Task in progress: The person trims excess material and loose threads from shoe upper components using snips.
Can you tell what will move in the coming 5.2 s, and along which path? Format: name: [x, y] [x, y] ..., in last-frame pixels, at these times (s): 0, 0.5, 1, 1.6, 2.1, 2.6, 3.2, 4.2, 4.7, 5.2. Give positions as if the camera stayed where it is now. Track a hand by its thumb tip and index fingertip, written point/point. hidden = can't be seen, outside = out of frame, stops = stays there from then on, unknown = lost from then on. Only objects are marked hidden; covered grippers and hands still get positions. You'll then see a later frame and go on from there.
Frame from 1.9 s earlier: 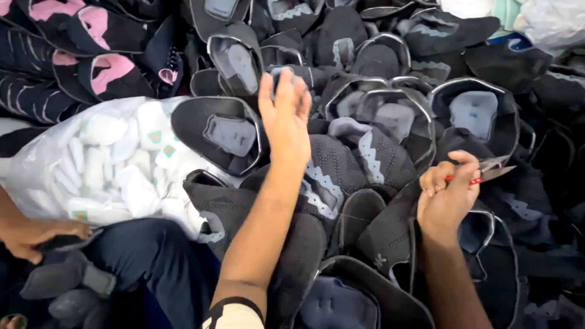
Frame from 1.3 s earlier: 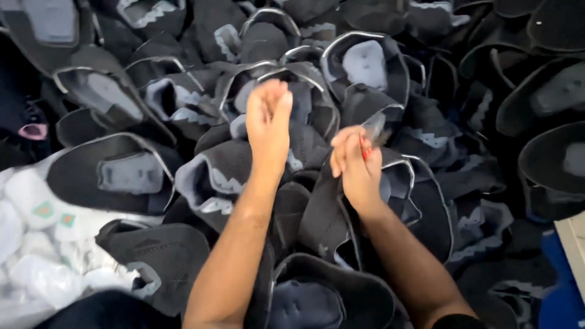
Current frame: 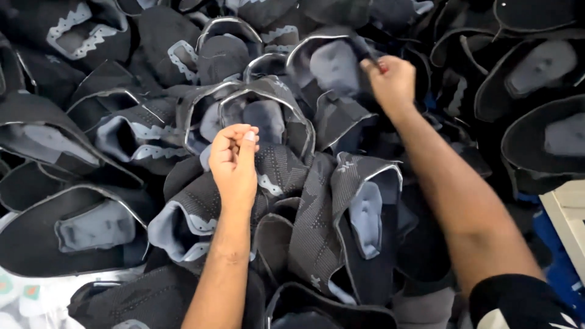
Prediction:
red-handled thread snips: [377, 62] [434, 106] [388, 99] [274, 186] [328, 138] [316, 146] [324, 143] [311, 165] [313, 162] [358, 133]
black and grey shoe upper: [331, 69] [306, 120] [290, 113] [244, 142] [246, 121] [244, 121] [235, 118] [231, 113] [233, 115] [213, 116]
black and grey shoe upper: hidden [409, 76] [376, 70] [326, 116] stops
black and grey shoe upper: hidden [293, 44] [304, 53] [272, 81] stops
left hand: [250, 134]/[247, 130] [231, 137]/[227, 126] [281, 151]/[259, 126] [298, 188]/[292, 175] [254, 146]/[240, 127] [253, 150]/[242, 135] [234, 146]/[219, 127] [235, 142]/[230, 127] [238, 144]/[228, 127] [171, 143]/[189, 124]
right hand: [364, 63]/[378, 73] [403, 104]/[404, 99] [370, 98]/[371, 102] [282, 188]/[261, 166] [341, 133]/[317, 134] [322, 136]/[308, 158] [326, 138]/[317, 160] [318, 150]/[302, 169] [321, 153]/[305, 170] [377, 132]/[341, 142]

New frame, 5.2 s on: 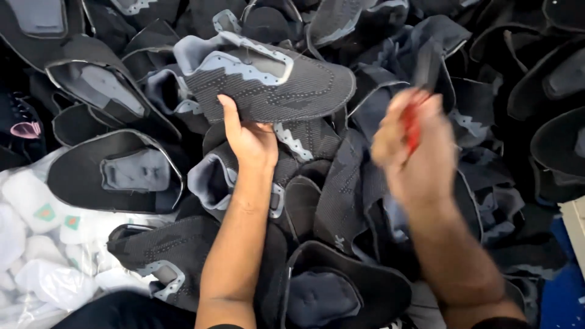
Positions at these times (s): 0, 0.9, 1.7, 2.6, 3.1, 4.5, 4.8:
red-handled thread snips: [419, 101] [331, 78] [316, 70] [323, 79] [328, 71] hidden [377, 94]
black and grey shoe upper: [261, 80] [248, 57] [246, 59] [246, 56] [231, 49] [305, 69] [282, 72]
left hand: [222, 99]/[240, 83] [275, 96]/[274, 79] [274, 98]/[273, 83] [260, 101]/[251, 88] [218, 93]/[219, 77] [281, 138]/[290, 112] [277, 129]/[280, 132]
right hand: [440, 100]/[399, 109] [345, 75]/[332, 96] [322, 63]/[318, 88] [315, 83]/[325, 69] [324, 82]/[333, 73] [358, 79]/[348, 82] [363, 94]/[352, 117]

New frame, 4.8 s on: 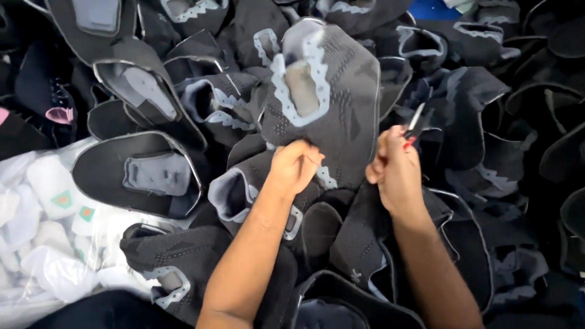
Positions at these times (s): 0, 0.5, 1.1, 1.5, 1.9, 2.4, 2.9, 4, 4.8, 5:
red-handled thread snips: [411, 130] [397, 144] [362, 130] [381, 121] [355, 137] [385, 129] [398, 124] [378, 136] [385, 126] [381, 131]
black and grey shoe upper: [320, 96] [325, 99] [309, 83] [311, 89] [313, 84] [313, 86] [312, 85] [341, 86] [352, 91] [350, 89]
left hand: [306, 148]/[309, 151] [268, 115]/[301, 99] [295, 122]/[292, 104] [295, 119]/[295, 104] [298, 122]/[295, 107] [296, 121]/[292, 106] [302, 127]/[298, 111] [322, 133]/[323, 115] [336, 144]/[340, 124] [335, 145]/[337, 126]
right hand: [398, 128]/[384, 148] [375, 136]/[381, 151] [354, 134]/[365, 136] [374, 130]/[372, 142] [348, 140]/[358, 142] [382, 136]/[380, 142] [396, 131]/[395, 130] [369, 139]/[380, 139] [382, 138]/[377, 148] [379, 138]/[378, 148]

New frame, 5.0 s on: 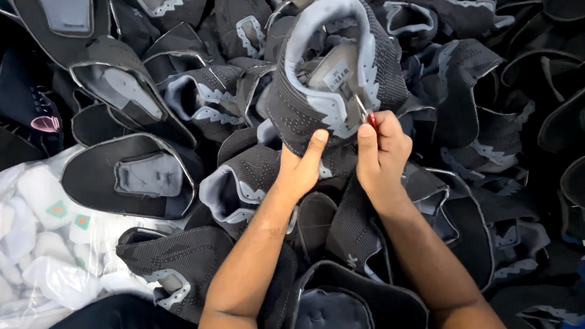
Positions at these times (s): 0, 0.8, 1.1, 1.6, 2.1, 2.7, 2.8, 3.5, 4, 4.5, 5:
red-handled thread snips: [367, 114] [373, 116] [382, 111] [417, 102] [430, 106] [418, 111] [420, 109] [345, 137] [337, 116] [333, 126] [324, 133]
black and grey shoe upper: [334, 73] [341, 76] [343, 79] [332, 81] [358, 78] [346, 81] [347, 81] [263, 79] [284, 86] [296, 82] [282, 82]
left hand: [322, 132]/[324, 113] [332, 149]/[337, 134] [332, 143]/[336, 123] [306, 125]/[309, 101] [238, 118]/[260, 126] [252, 113]/[270, 122] [248, 120]/[274, 129] [273, 107]/[294, 100] [271, 108]/[273, 92] [280, 107]/[287, 97] [273, 108]/[274, 91]
right hand: [366, 122]/[366, 132] [370, 121]/[372, 130] [380, 128]/[377, 139] [401, 113]/[394, 99] [400, 103]/[396, 85] [384, 110]/[387, 95] [386, 110]/[389, 93] [335, 135]/[330, 146] [329, 123]/[342, 118] [323, 131]/[335, 130] [315, 138]/[327, 133]

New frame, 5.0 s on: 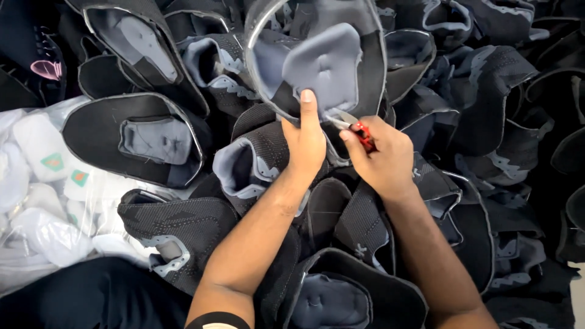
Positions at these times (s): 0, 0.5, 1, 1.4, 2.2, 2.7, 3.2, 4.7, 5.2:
red-handled thread snips: [354, 128] [350, 133] [359, 132] [357, 125] [362, 125] [365, 125] [407, 117] [378, 123] [351, 125]
black and grey shoe upper: [318, 69] [317, 87] [309, 70] [320, 75] [311, 75] [311, 75] [310, 78] [321, 95] [337, 86]
left hand: [305, 94]/[306, 77] [303, 108]/[309, 94] [292, 103]/[295, 87] [301, 103]/[306, 86] [296, 104]/[298, 86] [299, 107]/[299, 86] [297, 101]/[295, 83] [287, 88]/[290, 72] [311, 103]/[317, 102]
right hand: [343, 132]/[357, 128] [349, 140]/[354, 140] [349, 136]/[359, 134] [355, 134]/[359, 137] [406, 122]/[404, 118] [356, 129]/[367, 131] [404, 127]/[397, 129] [376, 131]/[379, 126] [339, 130]/[356, 127]

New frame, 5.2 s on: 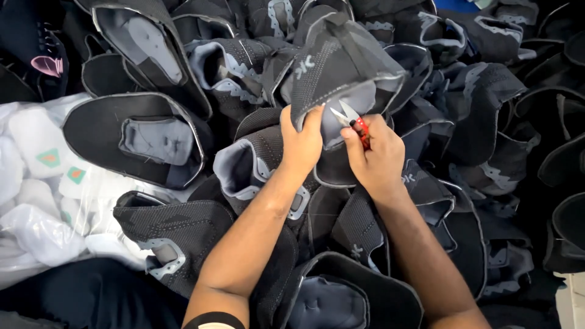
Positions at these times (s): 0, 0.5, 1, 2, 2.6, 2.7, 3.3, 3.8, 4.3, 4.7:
red-handled thread snips: [355, 124] [363, 122] [363, 127] [368, 123] [358, 126] [359, 116] [406, 108] [390, 135] [358, 168] [363, 142]
black and grey shoe upper: [343, 87] [343, 90] [347, 93] [355, 94] [347, 88] [350, 89] [343, 95] [355, 99] [322, 78] [342, 77]
left hand: [317, 102]/[321, 102] [317, 104]/[321, 101] [324, 102]/[329, 106] [330, 116]/[329, 112] [321, 101]/[324, 99] [324, 105]/[324, 104] [316, 90]/[325, 89] [319, 98]/[339, 82] [301, 107]/[322, 97] [325, 125]/[334, 106]
right hand: [343, 129]/[359, 127] [353, 125]/[367, 125] [353, 131]/[366, 131] [361, 123]/[366, 128] [350, 129]/[361, 130] [361, 126]/[364, 130] [399, 118]/[394, 119] [373, 122]/[380, 126] [344, 155]/[360, 160] [342, 132]/[360, 113]

